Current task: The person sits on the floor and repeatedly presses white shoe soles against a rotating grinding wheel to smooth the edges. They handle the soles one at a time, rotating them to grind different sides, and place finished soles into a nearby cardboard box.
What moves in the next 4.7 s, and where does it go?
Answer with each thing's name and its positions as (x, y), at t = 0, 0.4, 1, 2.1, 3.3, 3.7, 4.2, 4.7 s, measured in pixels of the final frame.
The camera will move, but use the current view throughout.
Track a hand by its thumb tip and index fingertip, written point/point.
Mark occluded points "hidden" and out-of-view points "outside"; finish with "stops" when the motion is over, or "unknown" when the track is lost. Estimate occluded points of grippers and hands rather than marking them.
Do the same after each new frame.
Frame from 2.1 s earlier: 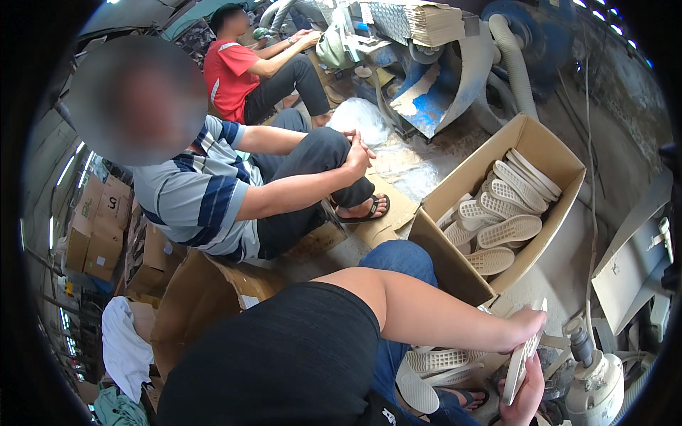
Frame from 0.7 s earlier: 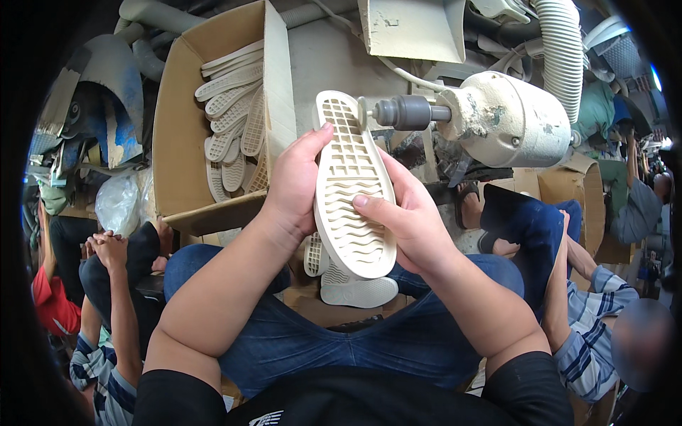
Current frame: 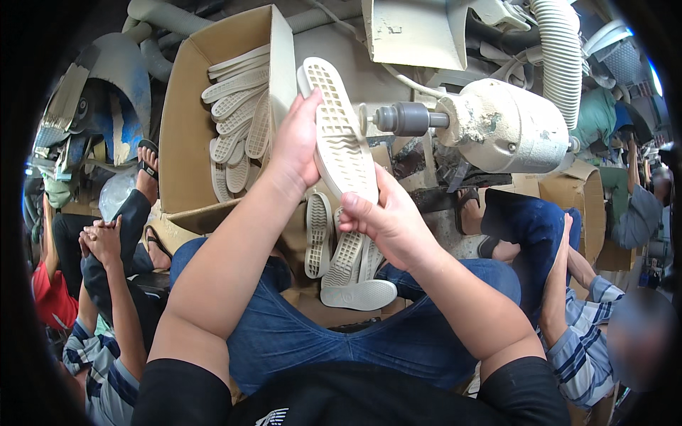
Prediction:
white shoe sole: (340, 133) (339, 131) (320, 97) (268, 127) (349, 207) (352, 196) (348, 160) (346, 152)
left hand: (312, 90)/(332, 90) (320, 93)/(330, 89) (312, 68)/(311, 62) (305, 116)/(272, 86) (320, 142)/(356, 148) (324, 135)/(358, 136) (322, 109)/(349, 106) (329, 106)/(343, 104)
right hand: (344, 193)/(344, 166) (341, 201)/(351, 158) (342, 161)/(347, 139) (363, 142)/(344, 135) (349, 210)/(343, 176) (354, 206)/(353, 151) (355, 186)/(350, 154) (348, 174)/(347, 160)

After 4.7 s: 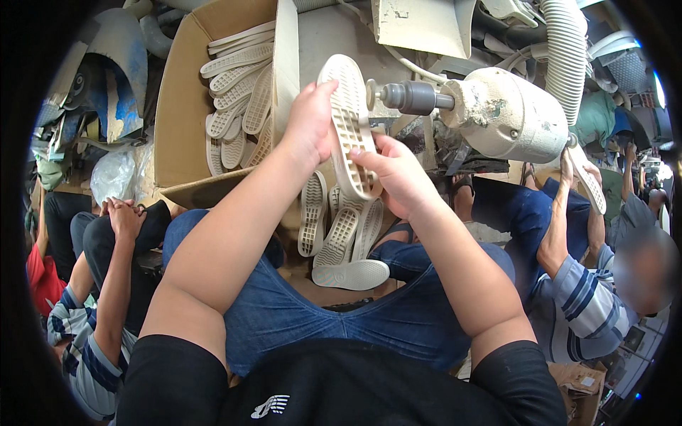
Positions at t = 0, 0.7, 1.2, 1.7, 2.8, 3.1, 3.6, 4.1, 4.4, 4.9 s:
white shoe sole: (350, 128) (346, 240) (341, 239) (346, 249) stops
white shoe sole: hidden (258, 142) hidden hidden (338, 171) (352, 174) (350, 151) (346, 105) (353, 126) (348, 99)
left hand: (334, 81)/(348, 81) (232, 42)/(243, 45) (261, 160)/(257, 153) (253, 133)/(248, 129) (309, 112)/(346, 115) (323, 109)/(361, 110) (317, 91)/(346, 89) (313, 56)/(331, 53) (329, 82)/(351, 82) (324, 59)/(338, 56)
right hand: (351, 149)/(350, 136) (368, 242)/(369, 235) (358, 238)/(355, 213) (349, 235)/(342, 217) (350, 191)/(350, 142) (358, 192)/(357, 136) (360, 172)/(353, 128) (363, 132)/(356, 121) (362, 171)/(360, 143) (359, 145)/(356, 121)

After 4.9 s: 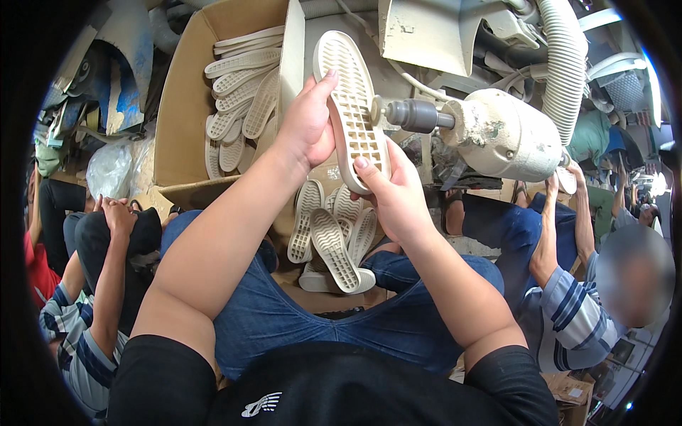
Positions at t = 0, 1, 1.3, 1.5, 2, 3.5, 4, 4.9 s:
white shoe sole: (352, 112) (348, 99) (336, 81) (328, 73) (296, 73) (361, 208) (361, 198) (357, 144)
left hand: (331, 71)/(345, 69) (340, 78)/(339, 72) (332, 67)/(326, 54) (324, 62)/(315, 48) (313, 82)/(303, 55) (323, 135)/(347, 144) (337, 115)/(371, 127) (332, 79)/(362, 86)
right hand: (360, 159)/(359, 135) (347, 160)/(356, 131) (347, 142)/(355, 123) (347, 132)/(353, 119) (358, 129)/(350, 119) (360, 189)/(349, 173) (362, 185)/(359, 141) (366, 172)/(362, 142)

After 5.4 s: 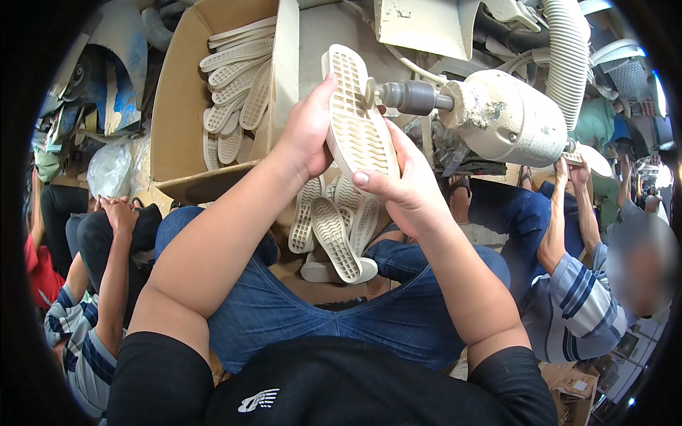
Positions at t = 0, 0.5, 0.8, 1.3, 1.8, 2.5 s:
white shoe sole: (357, 119) (347, 94) (352, 117) (340, 81) (329, 55) (285, 62)
left hand: (331, 77)/(366, 83) (319, 57)/(350, 61) (330, 77)/(361, 83) (325, 52)/(336, 50) (320, 38)/(322, 28) (328, 74)/(309, 44)
right hand: (358, 175)/(363, 116) (340, 146)/(348, 118) (347, 174)/(362, 134) (345, 141)/(353, 113) (345, 119)/(351, 101) (368, 117)/(359, 105)

